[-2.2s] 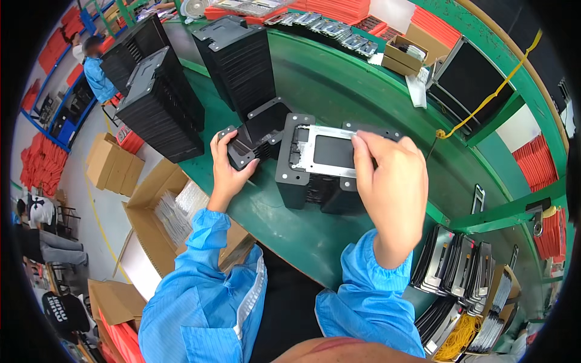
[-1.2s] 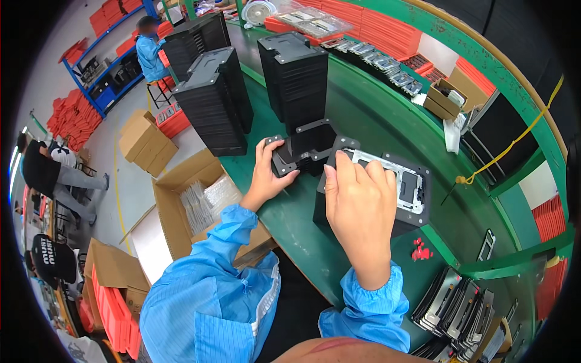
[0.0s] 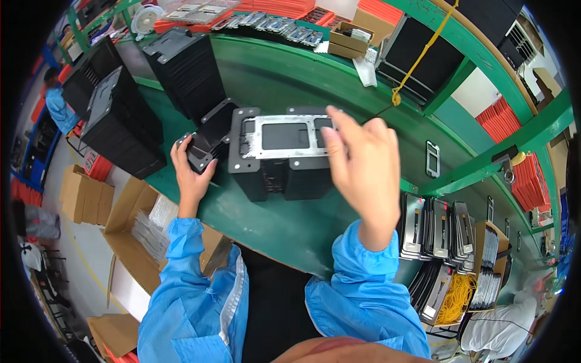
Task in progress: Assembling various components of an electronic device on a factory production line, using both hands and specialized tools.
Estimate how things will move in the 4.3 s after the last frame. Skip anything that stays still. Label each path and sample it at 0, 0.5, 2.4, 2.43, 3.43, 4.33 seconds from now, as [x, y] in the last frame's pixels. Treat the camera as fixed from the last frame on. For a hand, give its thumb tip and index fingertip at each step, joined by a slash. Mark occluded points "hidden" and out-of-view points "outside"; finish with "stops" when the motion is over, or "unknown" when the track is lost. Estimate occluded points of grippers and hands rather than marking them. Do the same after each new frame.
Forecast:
black glass phone screen: [412, 225] [414, 221] [317, 224] [318, 221] [315, 125] [298, 132]
small red pull tab: hidden [416, 203] [370, 198] [365, 202] hidden hidden
left hand: [211, 163]/[190, 140] [286, 239]/[287, 234] [300, 231]/[321, 212] [298, 230]/[323, 211] [299, 149]/[300, 91] [285, 158]/[291, 90]
right hand: [335, 131]/[338, 113] [404, 225]/[412, 214] [371, 191]/[374, 181] [364, 199]/[367, 186] [375, 124]/[367, 116] [333, 137]/[344, 117]

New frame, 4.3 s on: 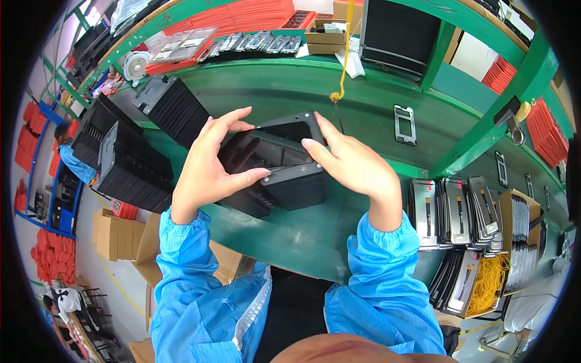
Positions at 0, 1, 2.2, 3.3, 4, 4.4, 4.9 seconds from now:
silver metal phone frame: [405, 124] [405, 124] [405, 124] [405, 124] [353, 125] [381, 116] [347, 186]
black glass phone screen: [268, 147] [264, 152] [259, 155] [208, 156] stops
black plastic fixture tray: [270, 152] [270, 152] [262, 158] [206, 161] stops
thin metal tool on yellow cord: [338, 111] [338, 111] [247, 196] [367, 78] stops
left hand: [262, 175]/[250, 110] [231, 178]/[232, 143] [245, 192]/[238, 145] [204, 188]/[189, 171] [209, 184]/[190, 168] [213, 188]/[191, 170] [218, 185]/[195, 168]
right hand: [306, 143]/[321, 118] [312, 145]/[323, 116] [258, 217]/[263, 211] [383, 84]/[373, 89] [361, 120]/[362, 115] [399, 117]/[403, 120] [377, 156]/[384, 148]

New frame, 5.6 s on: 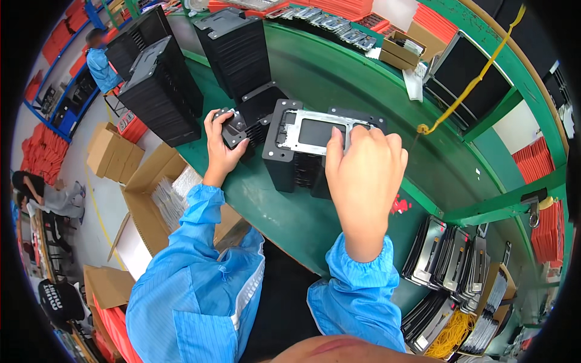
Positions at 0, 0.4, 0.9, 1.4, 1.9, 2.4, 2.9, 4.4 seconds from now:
silver metal phone frame: [329, 134] [325, 136] [326, 133] [336, 136] [331, 139] [369, 149] stops
black glass phone screen: [428, 250] [428, 250] [428, 250] [428, 250] [428, 250] [433, 235] [411, 239] [347, 252]
left hand: [247, 140]/[231, 113] [248, 140]/[231, 113] [247, 139]/[230, 112] [247, 140]/[230, 113] [242, 139]/[226, 112] [235, 134]/[215, 104] [254, 225]/[246, 173] [331, 261]/[355, 239]
right hand: [342, 134]/[355, 141] [335, 132]/[344, 131] [341, 124]/[347, 119] [281, 139]/[283, 120] [325, 148]/[324, 127] [420, 248]/[427, 240] [393, 261]/[405, 247] [385, 197]/[391, 196]

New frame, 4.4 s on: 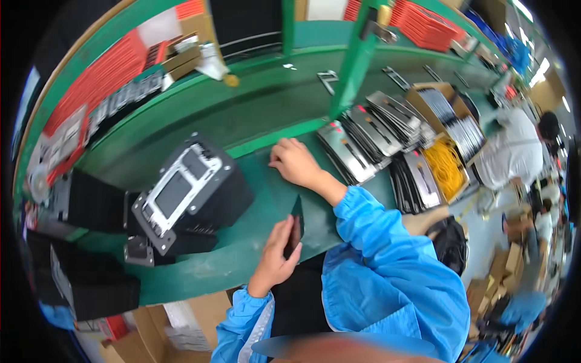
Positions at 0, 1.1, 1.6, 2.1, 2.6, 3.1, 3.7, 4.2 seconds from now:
black glass phone screen: [295, 229] [154, 227] [173, 172] [178, 180] [178, 185] [177, 187] [176, 192] [177, 193]
thin metal tool on yellow cord: [231, 83] [231, 83] [231, 83] [231, 83] [231, 83] [231, 83] [231, 83] [183, 235]
left hand: [297, 245]/[288, 215] [191, 295]/[139, 209] [187, 201]/[150, 157] [189, 205]/[153, 158] [186, 212]/[150, 165] [163, 230]/[142, 199] [154, 232]/[149, 202] [155, 231]/[160, 213]
right hand: [273, 163]/[276, 158] [248, 195]/[226, 192] [220, 121]/[219, 122] [212, 151]/[209, 135] [207, 159]/[208, 142] [208, 158]/[206, 142] [216, 101]/[213, 104] [204, 242]/[222, 242]

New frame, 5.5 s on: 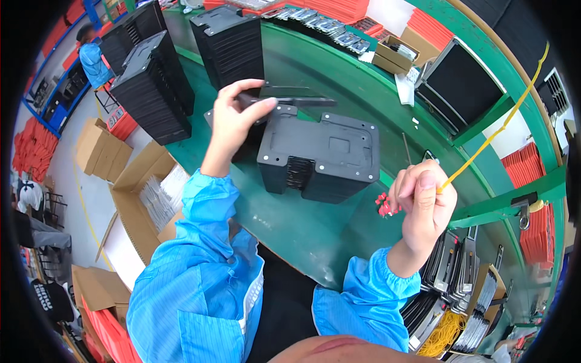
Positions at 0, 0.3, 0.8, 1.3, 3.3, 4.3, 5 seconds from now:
silver metal phone frame: hidden hidden [424, 166] [382, 151] [317, 144] [326, 143] [326, 143]
black glass phone screen: [286, 98] [249, 104] stops
black glass phone screen: [421, 250] [421, 250] [421, 250] [421, 250] [421, 250] [370, 257] [327, 258]
black plastic fixture tray: [286, 102] [253, 108] stops
thin metal tool on yellow cord: [409, 156] [432, 159] [426, 155] stops
left hand: [274, 110]/[264, 87] [236, 131]/[225, 103] [232, 132]/[213, 99] [229, 133]/[208, 101] [239, 140]/[211, 104] [325, 270]/[337, 236] [312, 279]/[338, 230]
right hand: [423, 172]/[399, 194] [433, 168]/[415, 173] [435, 161]/[436, 160] [399, 148]/[402, 147] [329, 140]/[337, 135] [368, 281]/[377, 267] [341, 255]/[342, 250]

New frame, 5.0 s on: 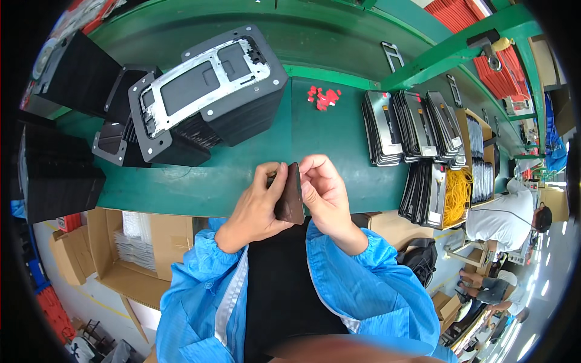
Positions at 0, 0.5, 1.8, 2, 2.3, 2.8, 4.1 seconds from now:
black glass phone screen: [290, 193] [281, 180] [210, 62] [212, 67] [201, 77] [202, 79] [198, 86]
thin metal tool on yellow cord: [329, 22] [329, 22] [329, 22] [329, 22] [329, 22] [329, 22] [202, 139]
left hand: [295, 217]/[282, 158] [284, 216]/[291, 164] [207, 94]/[183, 32] [211, 97]/[187, 28] [197, 107]/[168, 35] [199, 111]/[169, 40] [165, 145]/[163, 92]
right hand: [301, 185]/[299, 177] [327, 94]/[330, 98] [264, 43]/[272, 52] [263, 45]/[263, 50] [255, 62]/[259, 42] [252, 64]/[257, 50] [206, 187]/[227, 177]

